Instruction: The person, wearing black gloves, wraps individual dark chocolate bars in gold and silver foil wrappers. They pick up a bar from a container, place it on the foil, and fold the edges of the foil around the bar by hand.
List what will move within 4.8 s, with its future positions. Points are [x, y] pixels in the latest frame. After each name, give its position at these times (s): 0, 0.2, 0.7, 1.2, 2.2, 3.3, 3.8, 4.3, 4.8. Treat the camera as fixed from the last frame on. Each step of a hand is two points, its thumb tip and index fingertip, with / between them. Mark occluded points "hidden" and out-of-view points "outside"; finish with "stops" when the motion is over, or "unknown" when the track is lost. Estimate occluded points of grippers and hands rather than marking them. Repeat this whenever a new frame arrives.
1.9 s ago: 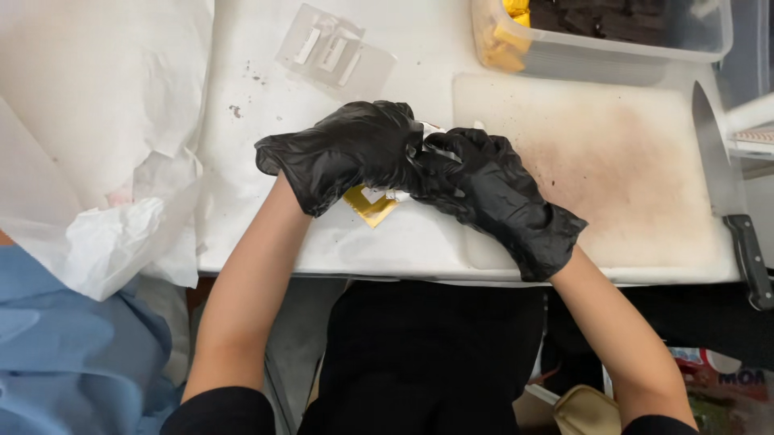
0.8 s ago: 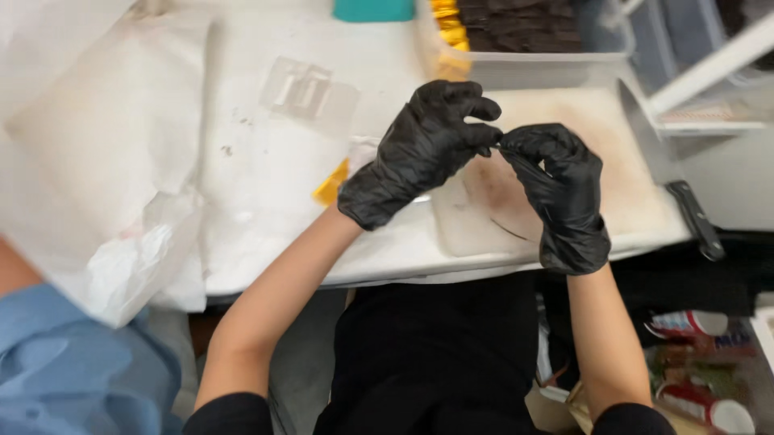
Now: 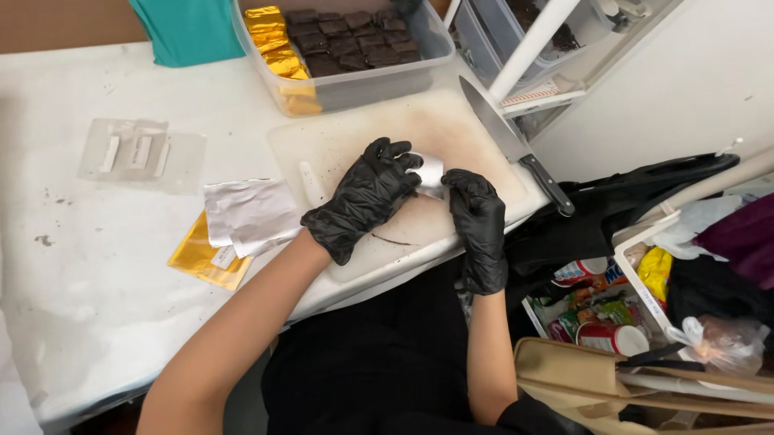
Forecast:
gold and silver foil wrapper: hidden hidden hidden hidden [439, 161] [450, 120] [249, 204] [252, 212] [252, 212]
left hand: [436, 193]/[433, 160] [432, 203]/[431, 168] [406, 197]/[401, 173] [397, 181]/[398, 158] [394, 195]/[406, 180] [416, 184]/[420, 149] [347, 164]/[345, 132] [384, 163]/[392, 133] [393, 159]/[387, 126]
right hand: [448, 187]/[446, 179] [439, 200]/[435, 185] [432, 213]/[415, 187] [428, 213]/[411, 185] [446, 195]/[445, 167] [454, 141]/[456, 129] [307, 172]/[307, 165] [427, 202]/[416, 182] [458, 230]/[430, 200]

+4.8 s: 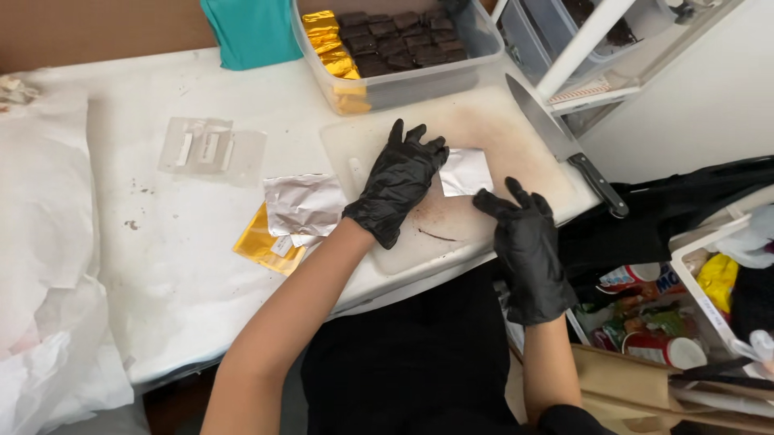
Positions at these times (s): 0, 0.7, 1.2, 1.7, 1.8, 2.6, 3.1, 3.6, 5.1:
dark chocolate bar: hidden hidden hidden hidden hidden hidden [475, 91] [474, 163] [466, 169]
left hand: [438, 156]/[433, 123] [439, 172]/[442, 149] [432, 141]/[433, 114] [416, 126]/[420, 109] [414, 134]/[416, 104] [417, 129]/[426, 102] [438, 141]/[428, 109] [457, 154]/[443, 128] [449, 166]/[441, 131]
right hand: [503, 226]/[476, 195] [488, 203]/[490, 164] [490, 89]/[483, 79] [421, 12]/[410, 19] [411, 18]/[404, 24] [411, 30]/[418, 26] [470, 103]/[481, 84] [476, 167]/[484, 155] [478, 160]/[485, 140]

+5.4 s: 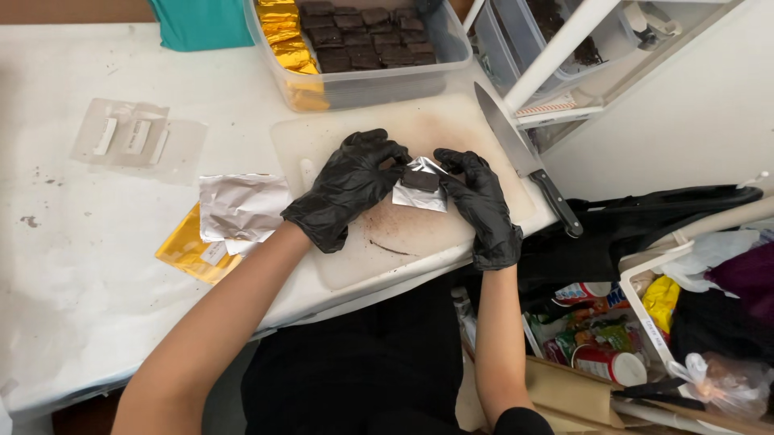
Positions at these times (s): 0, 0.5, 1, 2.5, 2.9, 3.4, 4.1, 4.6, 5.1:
left hand: [409, 166]/[400, 138] [422, 172]/[417, 145] [420, 169]/[416, 142] [415, 201]/[420, 162] [409, 190]/[416, 161] [413, 182]/[414, 161] [423, 180]/[420, 158] [435, 184]/[425, 159] [422, 196]/[425, 165]
right hand: [433, 174]/[440, 155] [437, 169]/[447, 141] [435, 173]/[436, 165] [420, 191]/[436, 173] stops

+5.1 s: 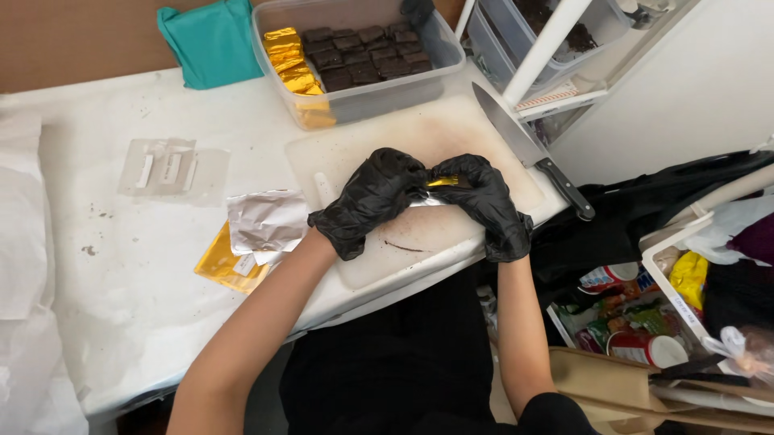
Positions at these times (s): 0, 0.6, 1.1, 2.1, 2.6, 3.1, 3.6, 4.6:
left hand: [429, 193]/[429, 163] [427, 193]/[429, 165] [419, 197]/[420, 183] [430, 191]/[429, 166] [423, 181]/[415, 166] [420, 179]/[405, 174] [422, 173]/[425, 150] [407, 161]/[394, 152]
right hand: [432, 190]/[440, 171] [440, 185]/[444, 173] [445, 203]/[440, 192] [443, 191]/[442, 178] [438, 181]/[452, 177] [446, 182]/[454, 181] [424, 186]/[431, 168] [422, 184]/[431, 169]

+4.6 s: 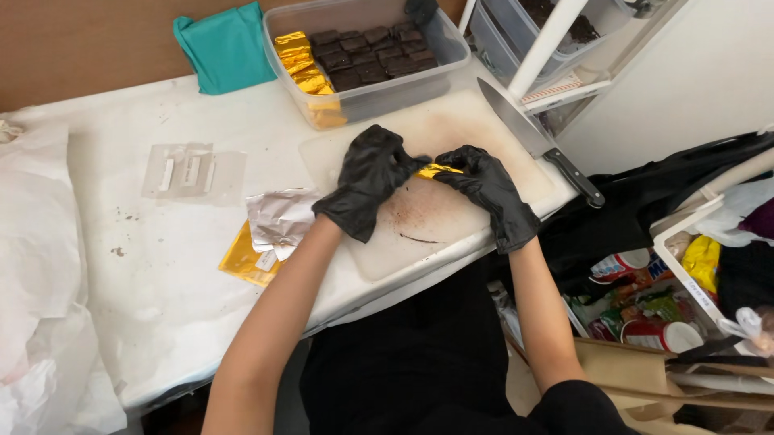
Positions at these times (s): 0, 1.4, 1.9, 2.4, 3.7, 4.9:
left hand: [417, 154]/[404, 146] [430, 173]/[418, 138] [433, 165]/[431, 154] [423, 156]/[416, 135] [423, 179]/[432, 151] [417, 188]/[440, 170]
right hand: [433, 175]/[442, 161] [442, 177]/[446, 162] [447, 166]/[446, 156] [440, 177]/[444, 167] [448, 188]/[453, 168] [447, 183]/[456, 177]

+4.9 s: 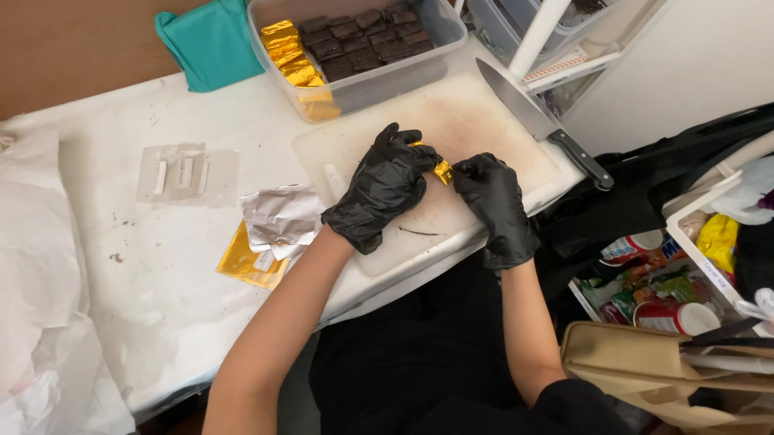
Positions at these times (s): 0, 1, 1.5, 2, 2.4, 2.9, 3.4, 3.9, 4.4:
gold and silver foil wrapper: [440, 169] [441, 169] [438, 166] [443, 170] [441, 171] [441, 170] [445, 150] [434, 156] [437, 156]
left hand: [416, 178]/[438, 158] [419, 177]/[440, 163] [422, 175]/[441, 164] [425, 173]/[441, 164] [424, 170]/[439, 163] [424, 170]/[437, 159] [438, 159]/[438, 138] [434, 161]/[436, 145] [435, 159]/[436, 150]
right hand: [447, 171]/[456, 165] [454, 178]/[462, 174] [432, 177]/[456, 167] [458, 189]/[467, 176] [443, 179]/[455, 161] [453, 179]/[456, 167] [437, 163]/[450, 136] [433, 145]/[441, 131] [445, 143]/[452, 126]

